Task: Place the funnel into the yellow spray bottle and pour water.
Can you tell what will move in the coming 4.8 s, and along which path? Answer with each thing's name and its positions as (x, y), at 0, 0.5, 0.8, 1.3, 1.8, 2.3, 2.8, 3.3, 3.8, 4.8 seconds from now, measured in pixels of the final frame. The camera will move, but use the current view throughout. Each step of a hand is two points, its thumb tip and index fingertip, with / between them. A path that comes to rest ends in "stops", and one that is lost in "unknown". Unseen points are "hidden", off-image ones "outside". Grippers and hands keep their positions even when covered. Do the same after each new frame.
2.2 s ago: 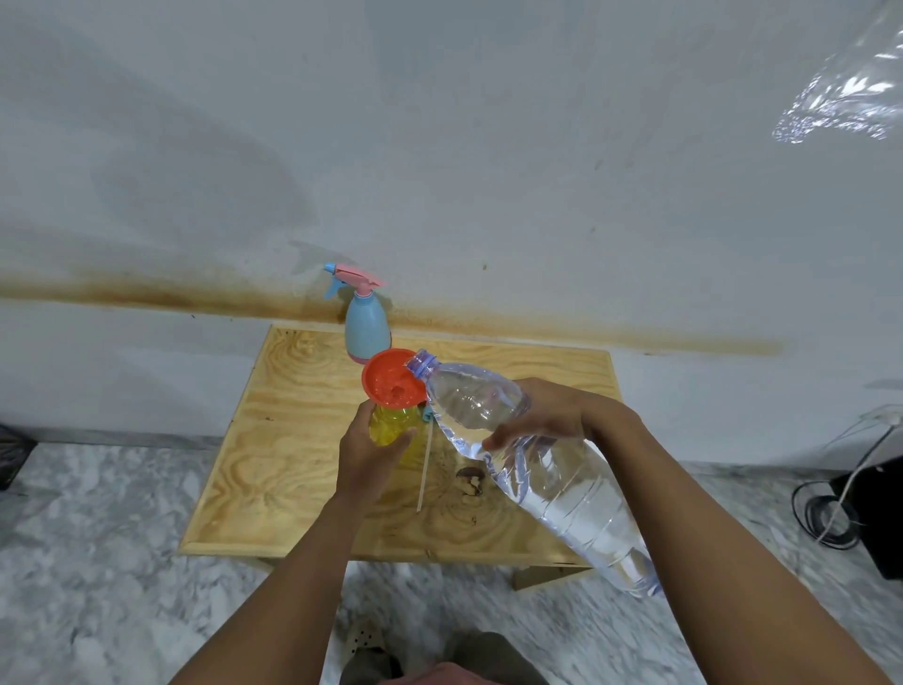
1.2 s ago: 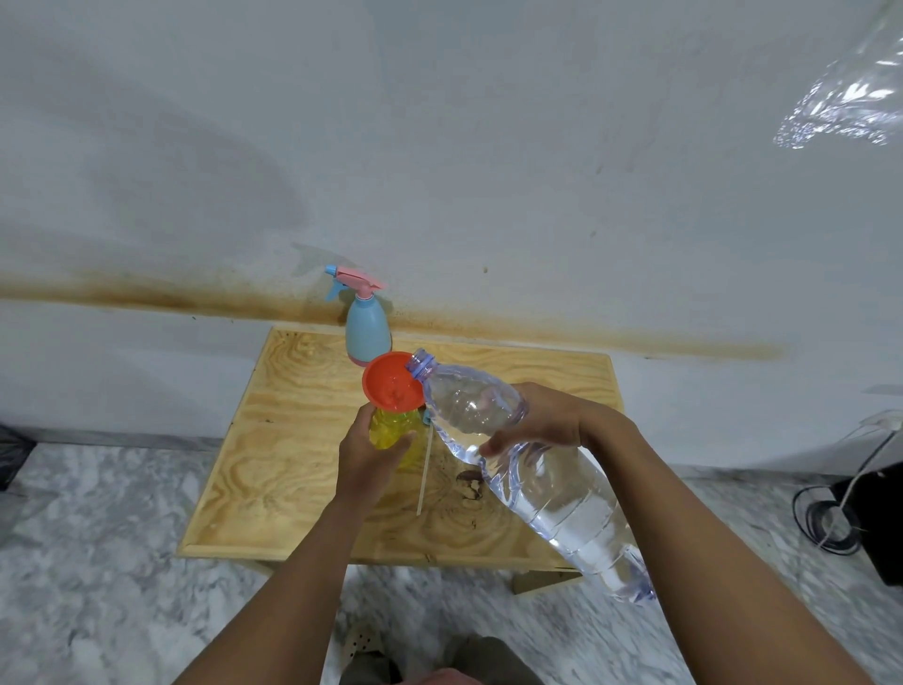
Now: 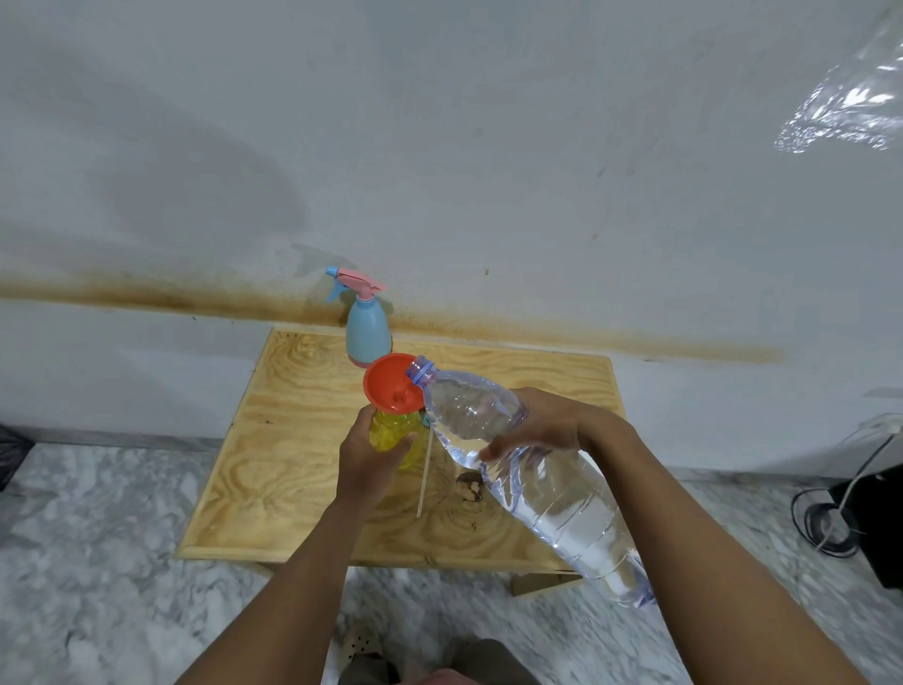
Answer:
large clear water bottle: (531, 482) (516, 473) (508, 456) (528, 413) (534, 368) (533, 366) (537, 369) (537, 371) (536, 371) (535, 362)
right hand: (480, 458)/(475, 431) (473, 457)/(464, 412) (471, 446)/(467, 378) (497, 404)/(524, 349) (503, 362)/(557, 324) (500, 365)/(559, 327) (501, 368)/(559, 333) (504, 373)/(548, 345) (510, 380)/(554, 357) (431, 376)/(425, 391)

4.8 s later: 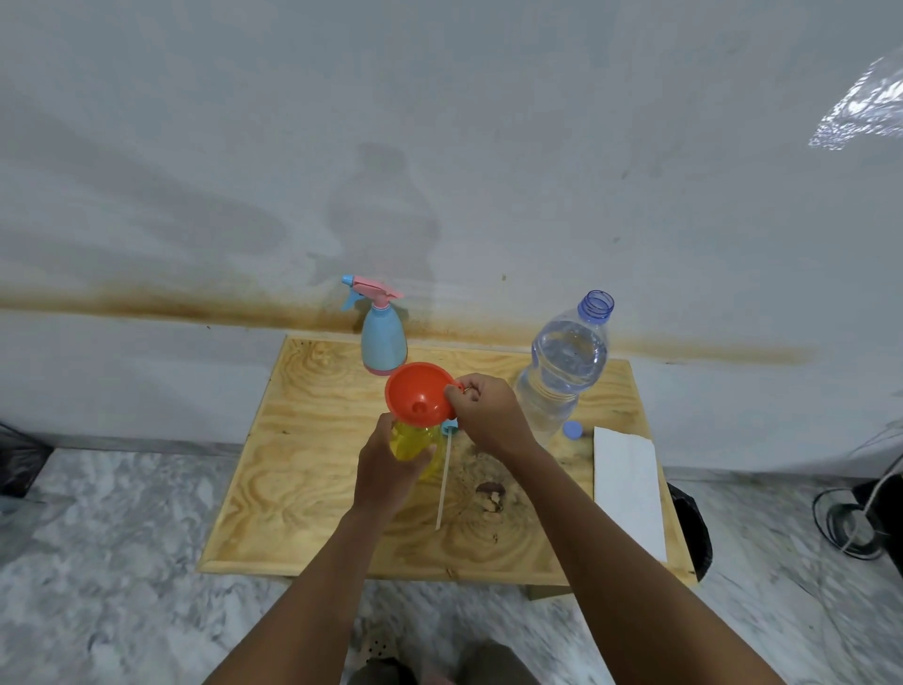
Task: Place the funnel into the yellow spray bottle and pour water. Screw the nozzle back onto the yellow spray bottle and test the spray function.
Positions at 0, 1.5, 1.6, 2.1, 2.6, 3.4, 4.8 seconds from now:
red plastic funnel: (420, 394) (439, 392) (438, 393) (484, 429) (490, 463) (470, 447) (470, 447)
yellow spray bottle: (416, 445) (414, 438) (415, 439) (417, 437) (417, 438) (403, 438) (398, 437)
pink and blue spray nozzle with tube: (449, 427) (449, 427) (449, 427) (449, 427) (449, 427) (446, 410) (473, 315)
right hand: (451, 388)/(446, 403) (469, 390)/(463, 407) (470, 391)/(463, 408) (507, 446)/(515, 448) (503, 498)/(507, 499) (450, 441)/(446, 449) (453, 332)/(463, 314)

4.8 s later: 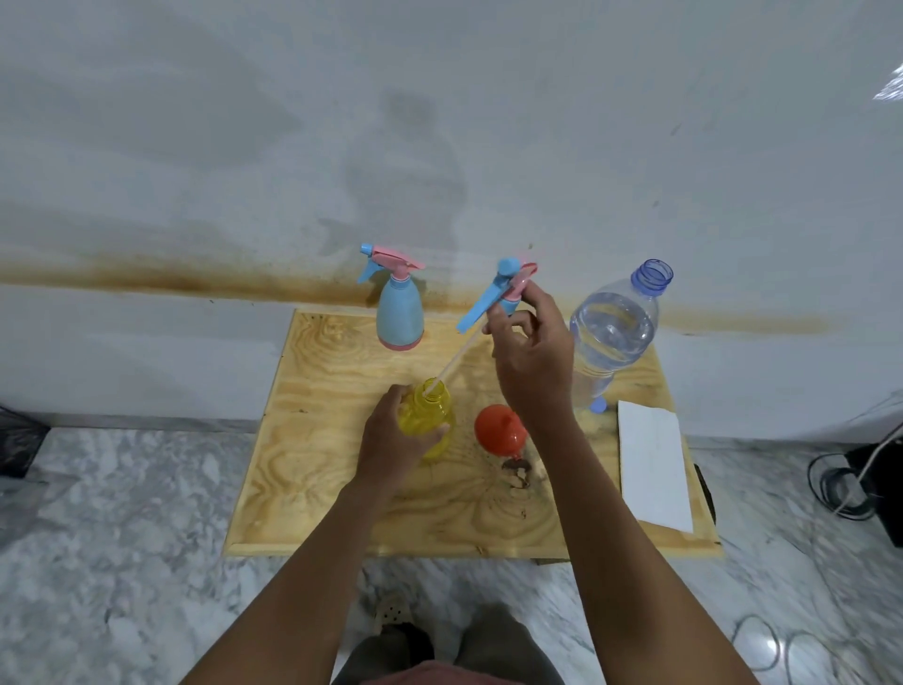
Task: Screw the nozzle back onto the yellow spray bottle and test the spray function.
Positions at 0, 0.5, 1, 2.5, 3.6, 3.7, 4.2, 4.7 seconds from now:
yellow spray bottle: (426, 415) (426, 415) (421, 418) (421, 422) (419, 421) (419, 422) (425, 417) (450, 399)
pink and blue spray nozzle with tube: (511, 287) (511, 287) (424, 364) (423, 365) (427, 362) (433, 368) (439, 362) (473, 316)
left hand: (449, 426)/(420, 394) (450, 424)/(419, 390) (442, 426)/(414, 388) (444, 427)/(418, 392) (447, 427)/(421, 388) (448, 429)/(422, 391) (450, 429)/(432, 378) (475, 395)/(461, 348)
right hand: (497, 305)/(504, 285) (501, 308)/(505, 283) (425, 384)/(435, 360) (426, 397)/(433, 377) (424, 396)/(432, 378) (418, 396)/(437, 382) (425, 391)/(440, 373) (449, 345)/(454, 320)

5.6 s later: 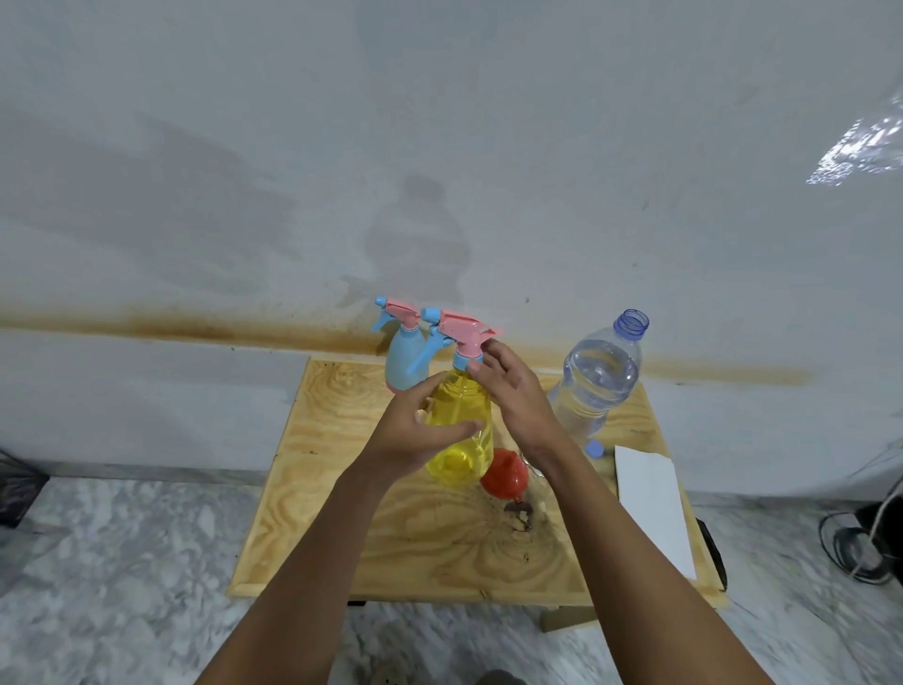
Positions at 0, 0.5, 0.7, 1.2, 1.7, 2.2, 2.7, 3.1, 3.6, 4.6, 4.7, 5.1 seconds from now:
yellow spray bottle: (459, 431) (462, 446) (469, 456) (510, 494) (543, 571) (515, 623) (518, 624) (522, 633) (503, 588) (461, 437) (463, 418) (465, 376)
pink and blue spray nozzle with tube: (461, 333) (464, 341) (472, 344) (529, 366) (520, 438) (480, 485) (482, 484) (488, 491) (503, 465) (475, 354) (477, 347) (477, 324)
left hand: (479, 421)/(473, 377) (478, 437)/(478, 393) (488, 445)/(486, 400) (531, 490)/(508, 442) (453, 490)/(431, 464) (419, 531)/(388, 482) (422, 530)/(389, 481) (422, 531)/(389, 482) (448, 526)/(426, 492) (474, 457)/(461, 412) (476, 438)/(455, 393) (476, 388)/(451, 357)
right hand: (465, 363)/(461, 346) (464, 372)/(455, 365) (472, 376)/(465, 377) (503, 384)/(504, 379) (503, 456)/(495, 457) (466, 484)/(462, 516) (473, 479)/(469, 519) (478, 491)/(477, 525) (496, 489)/(484, 472) (469, 392)/(477, 378) (470, 382)/(478, 367) (472, 353)/(483, 341)

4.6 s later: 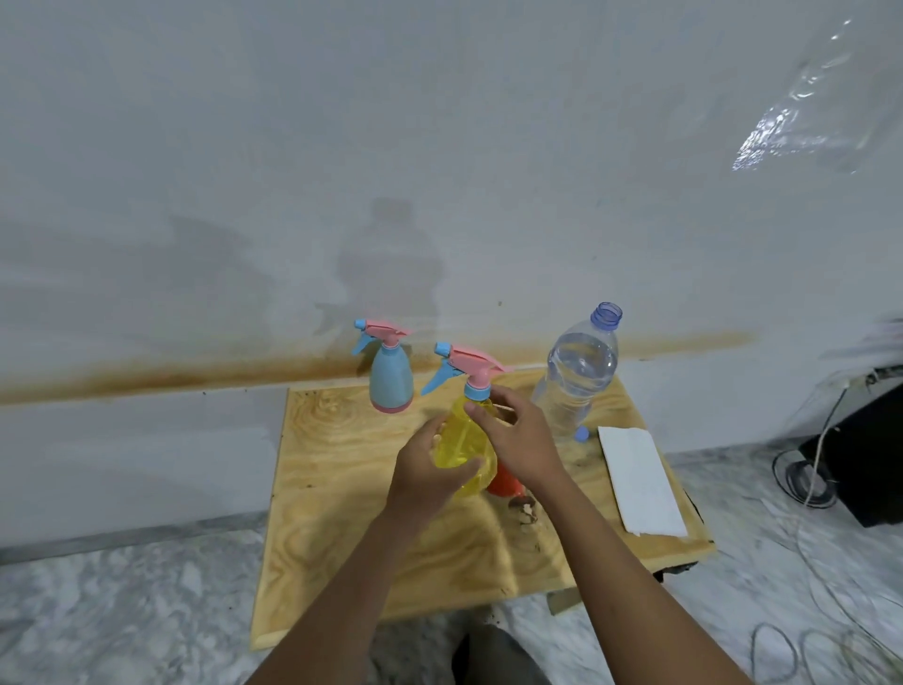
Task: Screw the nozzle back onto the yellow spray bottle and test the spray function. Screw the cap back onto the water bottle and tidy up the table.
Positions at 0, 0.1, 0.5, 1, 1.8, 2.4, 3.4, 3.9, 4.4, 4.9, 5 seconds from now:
yellow spray bottle: (464, 446) (461, 427) (451, 385) (444, 380) stops
pink and blue spray nozzle with tube: (470, 366) (468, 358) (459, 333) (450, 331) (447, 325) stops
blue bottle cap: (581, 434) (581, 434) (581, 434) (581, 434) (581, 434) (581, 434) (599, 361) (610, 315) stops
left hand: (479, 463)/(460, 422) (477, 444)/(448, 404) (464, 394)/(434, 368) (457, 390)/(445, 371) (454, 380)/(430, 370) (515, 421)/(498, 398) (615, 389)/(560, 340) (620, 368)/(569, 331) (614, 369)/(567, 331) stops
right hand: (466, 402)/(471, 387) (465, 392)/(469, 376) (456, 362)/(463, 349) (450, 359)/(454, 345) (451, 352)/(454, 336) (540, 448)/(532, 440) (596, 365)/(596, 355) (610, 317)/(589, 297) (602, 314)/(583, 301) (594, 320)/(605, 310) (590, 318)/(605, 310)

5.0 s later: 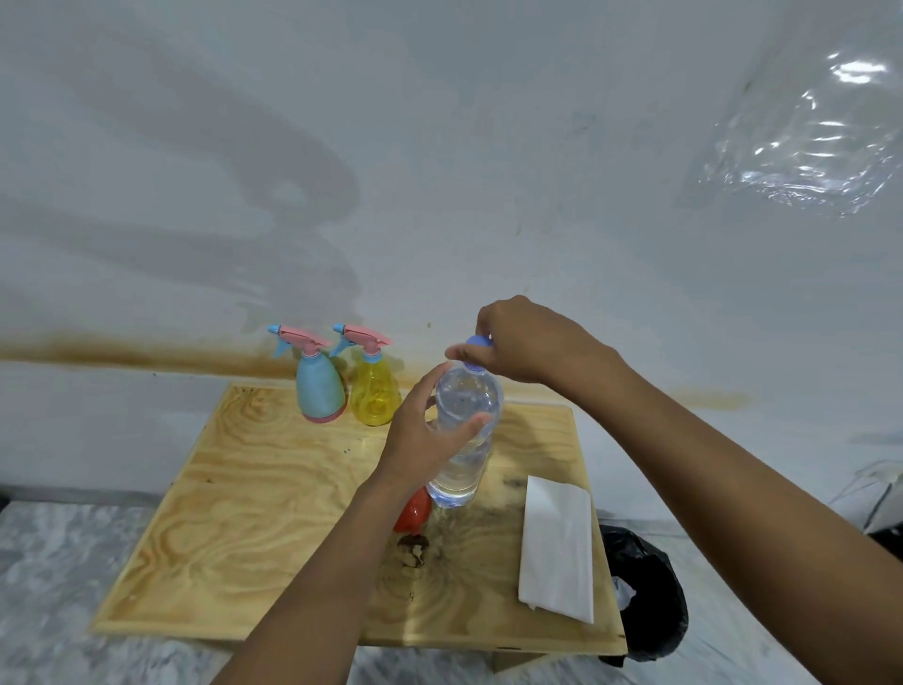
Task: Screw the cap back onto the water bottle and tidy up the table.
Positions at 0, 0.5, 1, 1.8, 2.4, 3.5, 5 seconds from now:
large clear water bottle: (464, 424) (464, 425) (464, 423) (466, 425) (463, 418) (469, 420) (497, 348)
red plastic funnel: (415, 511) (415, 511) (415, 511) (415, 511) (415, 511) (405, 482) (426, 414)
blue bottle cap: (478, 346) (476, 349) (478, 350) (478, 352) (473, 348) (485, 361) (514, 290)
left hand: (484, 412)/(453, 363) (483, 414)/(448, 362) (484, 411)/(450, 363) (485, 415)/(451, 362) (411, 466)/(386, 426) (402, 472)/(398, 460) (435, 409)/(417, 391)
right hand: (448, 349)/(486, 343) (466, 368)/(466, 328) (454, 349)/(495, 342) (459, 355)/(508, 353) (452, 443)/(488, 382) (438, 427)/(475, 396) (467, 351)/(512, 334)

